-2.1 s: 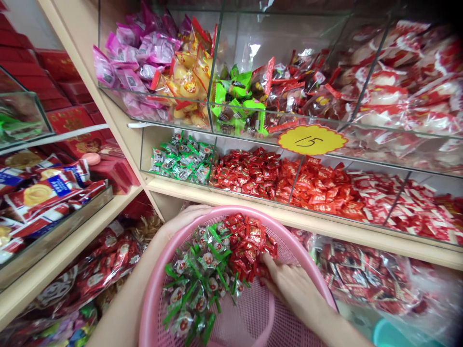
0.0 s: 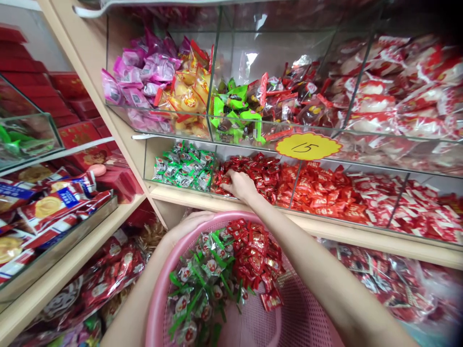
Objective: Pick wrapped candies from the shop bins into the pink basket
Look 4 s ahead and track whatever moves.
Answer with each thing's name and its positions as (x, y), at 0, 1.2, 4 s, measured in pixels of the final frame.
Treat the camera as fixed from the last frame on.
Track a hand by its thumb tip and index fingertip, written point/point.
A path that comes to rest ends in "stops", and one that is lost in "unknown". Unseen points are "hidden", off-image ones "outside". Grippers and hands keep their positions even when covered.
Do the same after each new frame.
red wrapped candy: (225, 180) (276, 273) hidden
right hand: (222, 184)/(227, 176) (284, 275)/(291, 286) (282, 292)/(278, 275)

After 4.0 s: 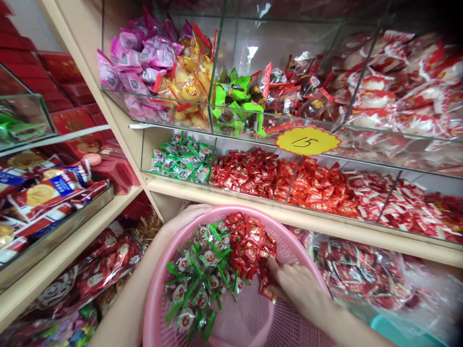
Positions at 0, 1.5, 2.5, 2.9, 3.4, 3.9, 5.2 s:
red wrapped candy: hidden (235, 179) (271, 258) (273, 273) (272, 272) hidden hidden
right hand: (275, 282)/(272, 266) (241, 182)/(238, 177) (275, 262)/(278, 261) (288, 276)/(280, 278) (281, 274)/(281, 277) (258, 189)/(259, 189) (282, 251)/(283, 253)

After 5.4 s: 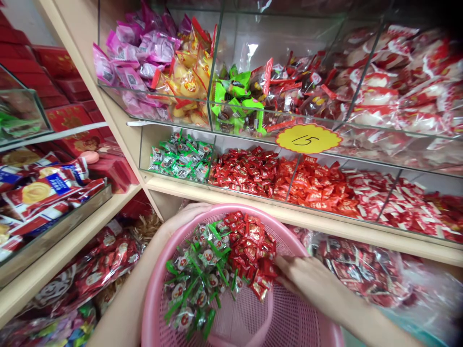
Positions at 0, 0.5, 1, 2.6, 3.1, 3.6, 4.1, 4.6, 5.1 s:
red wrapped candy: hidden hidden hidden (265, 253) (262, 263) (262, 266) hidden hidden hidden
left hand: (203, 213)/(212, 212) (205, 214)/(214, 212) (208, 210)/(213, 207) (206, 200)/(208, 197) (209, 204)/(210, 201) (209, 204)/(211, 201) (205, 211)/(211, 210) (209, 209)/(215, 208) (210, 209)/(216, 209)
right hand: (283, 269)/(280, 271) (291, 270)/(279, 265) (275, 247)/(281, 249) (276, 257)/(277, 258) (275, 267)/(270, 268) (272, 267)/(269, 269) (264, 263)/(268, 256) (258, 181)/(250, 173) (257, 177)/(252, 173)

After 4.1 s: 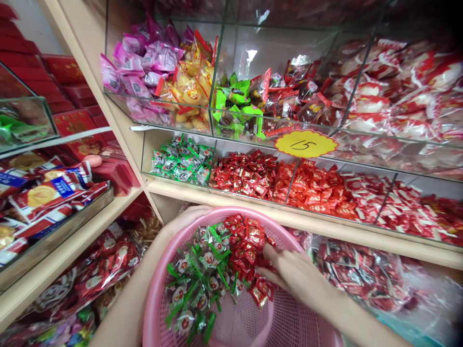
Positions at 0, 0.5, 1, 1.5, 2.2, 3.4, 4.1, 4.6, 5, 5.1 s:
red wrapped candy: hidden hidden (249, 178) (271, 248) (265, 256) hidden hidden hidden hidden hidden
red wrapped candy: hidden hidden hidden hidden hidden hidden (248, 181) (267, 237) (274, 269) (273, 270)
right hand: (263, 265)/(268, 259) (258, 184)/(249, 177) (257, 180)/(252, 176) (282, 252)/(275, 249) (281, 259)/(270, 257) (242, 182)/(251, 185) (245, 186)/(251, 188) (271, 242)/(271, 236) (289, 267)/(283, 272) (290, 266)/(282, 271)

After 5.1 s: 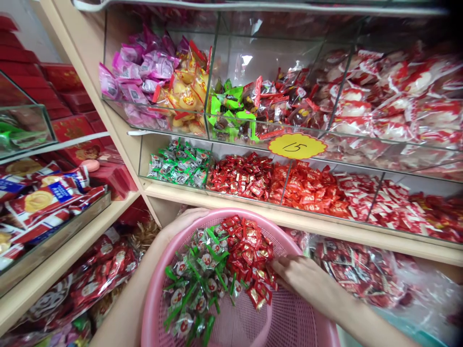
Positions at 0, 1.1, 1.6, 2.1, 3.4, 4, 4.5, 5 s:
red wrapped candy: hidden hidden (252, 187) (255, 198) hidden hidden hidden hidden
red wrapped candy: hidden hidden hidden hidden hidden (252, 185) (255, 205) (267, 255)
right hand: (288, 266)/(280, 271) (257, 191)/(256, 186) (256, 192)/(255, 187) (259, 207)/(264, 204) (257, 193)/(252, 191) (257, 191)/(254, 190) (260, 210)/(255, 210) (277, 258)/(268, 260)

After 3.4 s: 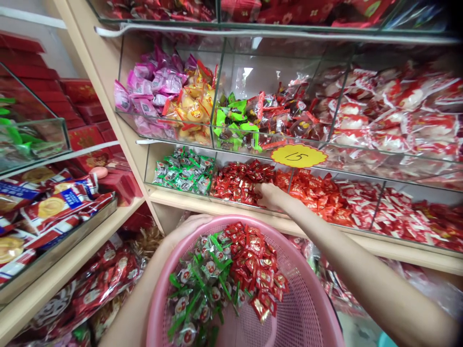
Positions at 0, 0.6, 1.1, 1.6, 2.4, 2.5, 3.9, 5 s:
red wrapped candy: hidden (255, 192) (259, 213) (271, 263) hidden hidden hidden hidden
red wrapped candy: hidden hidden hidden hidden hidden hidden (258, 212) (242, 255)
right hand: (260, 200)/(255, 198) (259, 198)/(256, 196) (264, 217)/(258, 218) (281, 267)/(273, 269) (247, 254)/(239, 256) (249, 228)/(242, 230) (261, 219)/(261, 217) (246, 255)/(245, 258)

